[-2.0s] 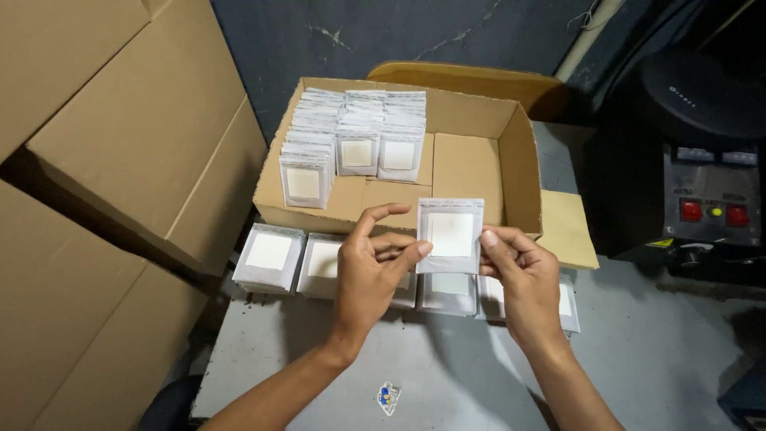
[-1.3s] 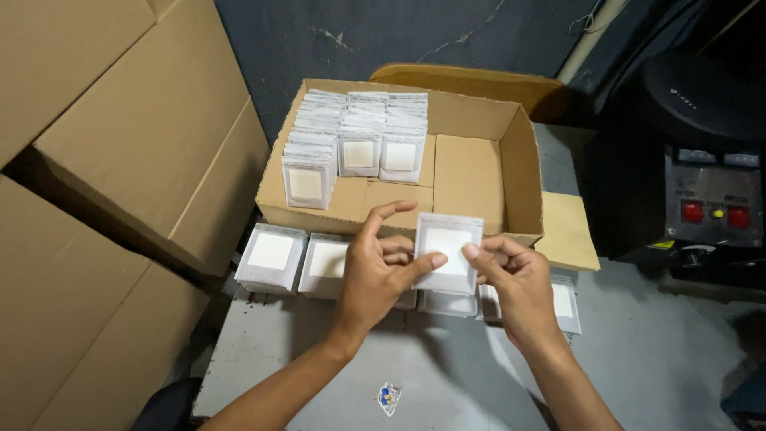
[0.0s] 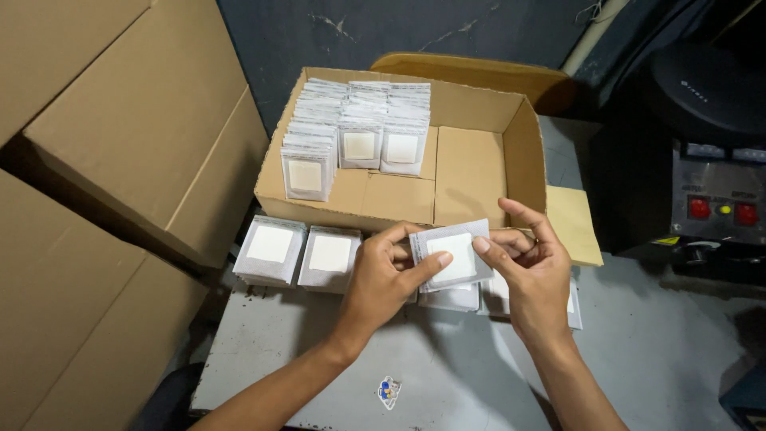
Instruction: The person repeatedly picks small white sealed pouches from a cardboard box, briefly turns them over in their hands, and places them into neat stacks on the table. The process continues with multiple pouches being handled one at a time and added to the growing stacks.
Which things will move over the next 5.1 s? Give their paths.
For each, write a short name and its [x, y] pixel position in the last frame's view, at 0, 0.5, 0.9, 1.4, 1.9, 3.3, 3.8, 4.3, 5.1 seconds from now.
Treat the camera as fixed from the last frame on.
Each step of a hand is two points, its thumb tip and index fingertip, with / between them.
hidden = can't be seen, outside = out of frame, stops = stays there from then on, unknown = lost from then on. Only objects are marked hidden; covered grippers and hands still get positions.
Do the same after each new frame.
white sealed pouch with square label: [452, 255] [441, 247] [453, 257] [442, 241] [446, 238] [457, 226] [462, 227] [472, 219] [450, 236]
left hand: [451, 261]/[438, 245] [442, 250]/[424, 226] [454, 269]/[435, 221] [425, 237]/[406, 200] [439, 247]/[406, 196] [439, 251]/[415, 205] [435, 244]/[413, 206] [434, 245]/[415, 212] [431, 238]/[406, 204]
right hand: [475, 244]/[504, 200] [467, 252]/[494, 204] [479, 241]/[500, 203] [481, 243]/[503, 206] [466, 249]/[481, 215] [465, 252]/[487, 212] [464, 251]/[493, 205] [473, 243]/[508, 200] [454, 260]/[485, 201]

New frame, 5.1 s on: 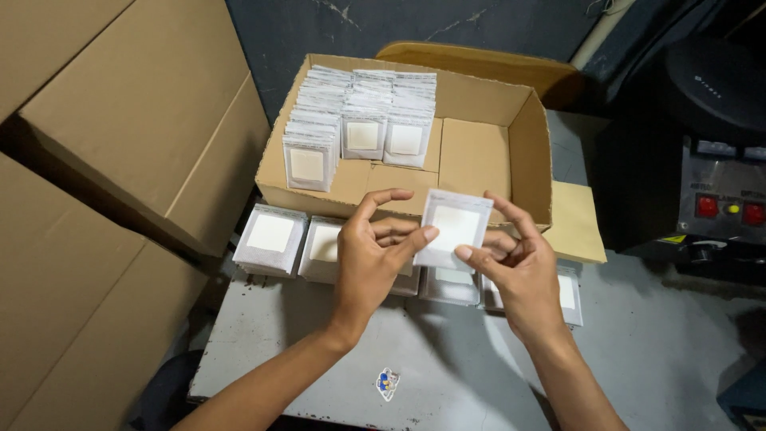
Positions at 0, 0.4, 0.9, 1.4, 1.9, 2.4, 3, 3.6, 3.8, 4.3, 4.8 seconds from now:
white sealed pouch with square label: [454, 230] [450, 238] [455, 231] [457, 228] [453, 219] [448, 214] [467, 223] [521, 196] [547, 187] [531, 284] [513, 274]
left hand: [435, 231]/[410, 196] [436, 236]/[412, 198] [439, 237]/[414, 202] [440, 241]/[416, 203] [430, 229]/[408, 196] [425, 223]/[403, 194] [443, 237]/[423, 206] [449, 254]/[447, 244] [453, 275]/[456, 255] [459, 285]/[460, 266] [460, 287]/[462, 272]
right hand: [458, 254]/[491, 195] [458, 254]/[486, 199] [464, 246]/[493, 195] [475, 238]/[497, 197] [468, 244]/[496, 195] [473, 240]/[499, 196] [485, 235]/[511, 196] [536, 216]/[561, 192] [564, 210]/[589, 187] [553, 295]/[567, 259] [535, 283]/[551, 258]

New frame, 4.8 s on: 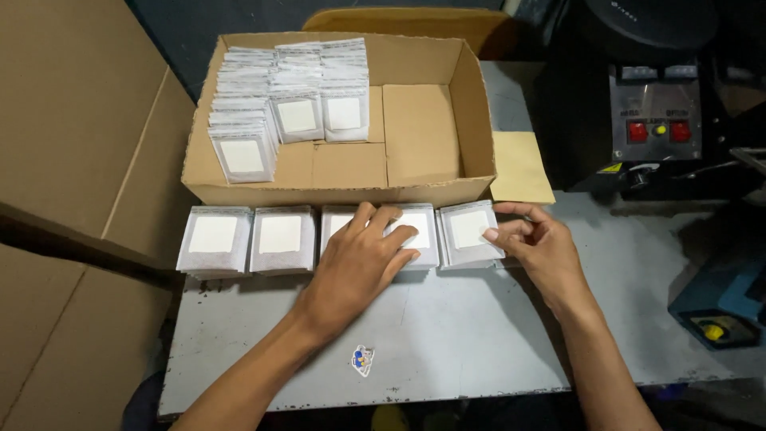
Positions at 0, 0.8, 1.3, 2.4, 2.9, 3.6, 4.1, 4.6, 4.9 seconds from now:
white sealed pouch with square label: [298, 117] [298, 117] [298, 117] [298, 117] [298, 117] [298, 117] [309, 113] [310, 95] [340, 106]
left hand: [411, 253]/[411, 237] [411, 251]/[411, 235] [411, 253]/[412, 234] [413, 249]/[413, 230] [341, 188]/[339, 166] [190, 179]/[196, 141] [212, 177]/[209, 141] [217, 171]/[206, 141] [254, 162]/[238, 135]
right hand: [486, 235]/[499, 208] [480, 238]/[496, 216] [478, 239]/[494, 219] [470, 251]/[477, 229] [491, 230]/[496, 218] [344, 146]/[348, 134] [296, 110]/[292, 85] [292, 91]/[295, 78] [326, 95]/[336, 81]

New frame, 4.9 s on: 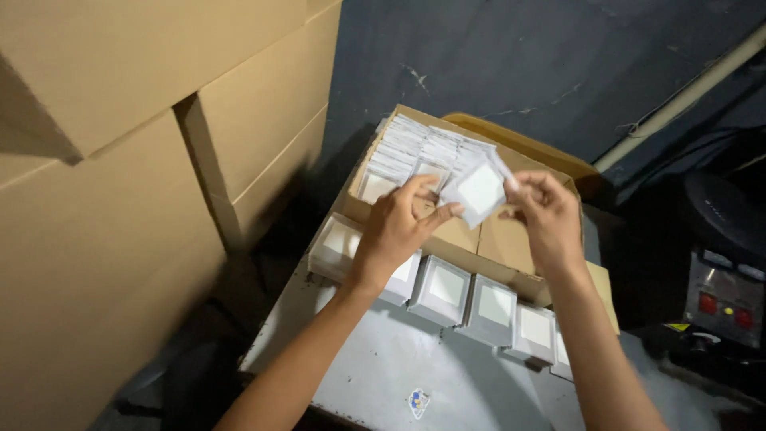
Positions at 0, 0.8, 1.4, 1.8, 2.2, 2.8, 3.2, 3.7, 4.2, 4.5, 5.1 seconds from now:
white sealed pouch with square label: [478, 189] [491, 287] [488, 307] [490, 312] [500, 309] [504, 308] [496, 297] [490, 294] [484, 274] [487, 275] [491, 274]
left hand: [461, 208]/[436, 183] [498, 270]/[492, 266] [514, 288]/[506, 283] [505, 278]/[495, 294] [505, 288]/[496, 290] [502, 308]/[489, 303] [496, 296]/[491, 285] [516, 293]/[502, 288] [521, 287]/[501, 269] [518, 299]/[504, 271] [508, 299]/[499, 274]
right hand: [506, 183]/[511, 176] [562, 281]/[553, 267] [515, 299]/[515, 293] [526, 289]/[515, 282] [530, 287]/[528, 281] [531, 288]/[531, 279] [509, 304]/[532, 259] [528, 291]/[549, 258] [517, 296]/[536, 262] [516, 295]/[535, 262] [527, 287]/[538, 261]

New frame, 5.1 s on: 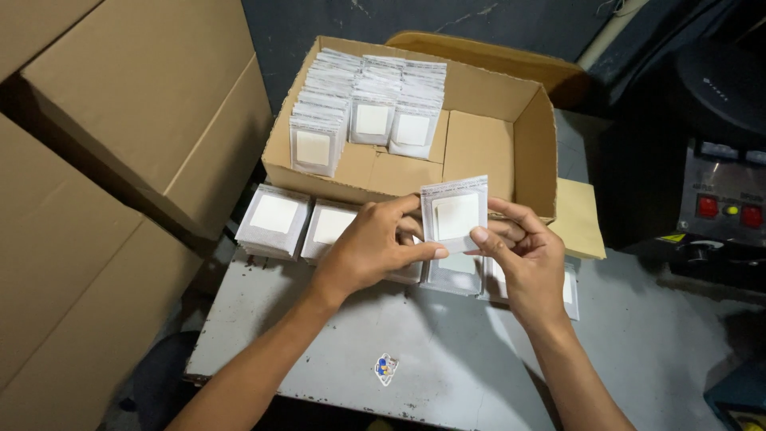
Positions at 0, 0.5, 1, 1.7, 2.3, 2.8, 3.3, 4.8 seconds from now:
white sealed pouch with square label: [456, 215] [458, 221] [459, 255] [470, 237] [460, 216] [465, 235] [453, 255] [460, 218]
left hand: [444, 254]/[435, 225] [451, 244]/[429, 242] [454, 254]/[457, 196] [446, 258]/[444, 218] [442, 228]/[427, 171] [451, 241]/[444, 190] [444, 226]/[440, 241] [448, 222]/[450, 229]
right hand: [473, 233]/[486, 198] [462, 246]/[481, 205] [485, 244]/[474, 246] [487, 228]/[505, 196] [476, 231]/[479, 223] [473, 229]/[473, 230] [469, 235]/[465, 243] [477, 232]/[478, 208]

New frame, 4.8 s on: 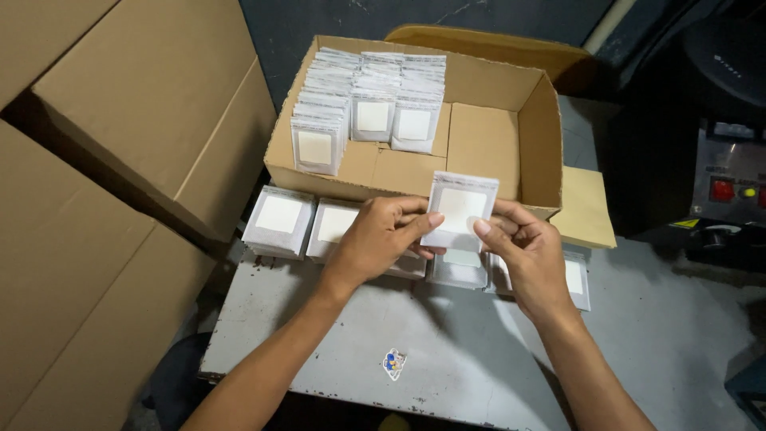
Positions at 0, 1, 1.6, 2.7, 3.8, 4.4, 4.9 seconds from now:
white sealed pouch with square label: [460, 212] [459, 234] [463, 201] [456, 219] [463, 232] [467, 218] [467, 207]
left hand: [446, 216]/[450, 223] [443, 222]/[444, 208] [443, 233]/[430, 170] [439, 219]/[430, 174] [447, 254]/[446, 187] [447, 245]/[440, 177] [448, 240]/[436, 173]
right hand: [477, 225]/[479, 201] [460, 236]/[467, 219] [468, 228]/[483, 197] [466, 232]/[480, 199] [480, 219]/[482, 215] [463, 229]/[470, 216] [457, 236]/[469, 200]

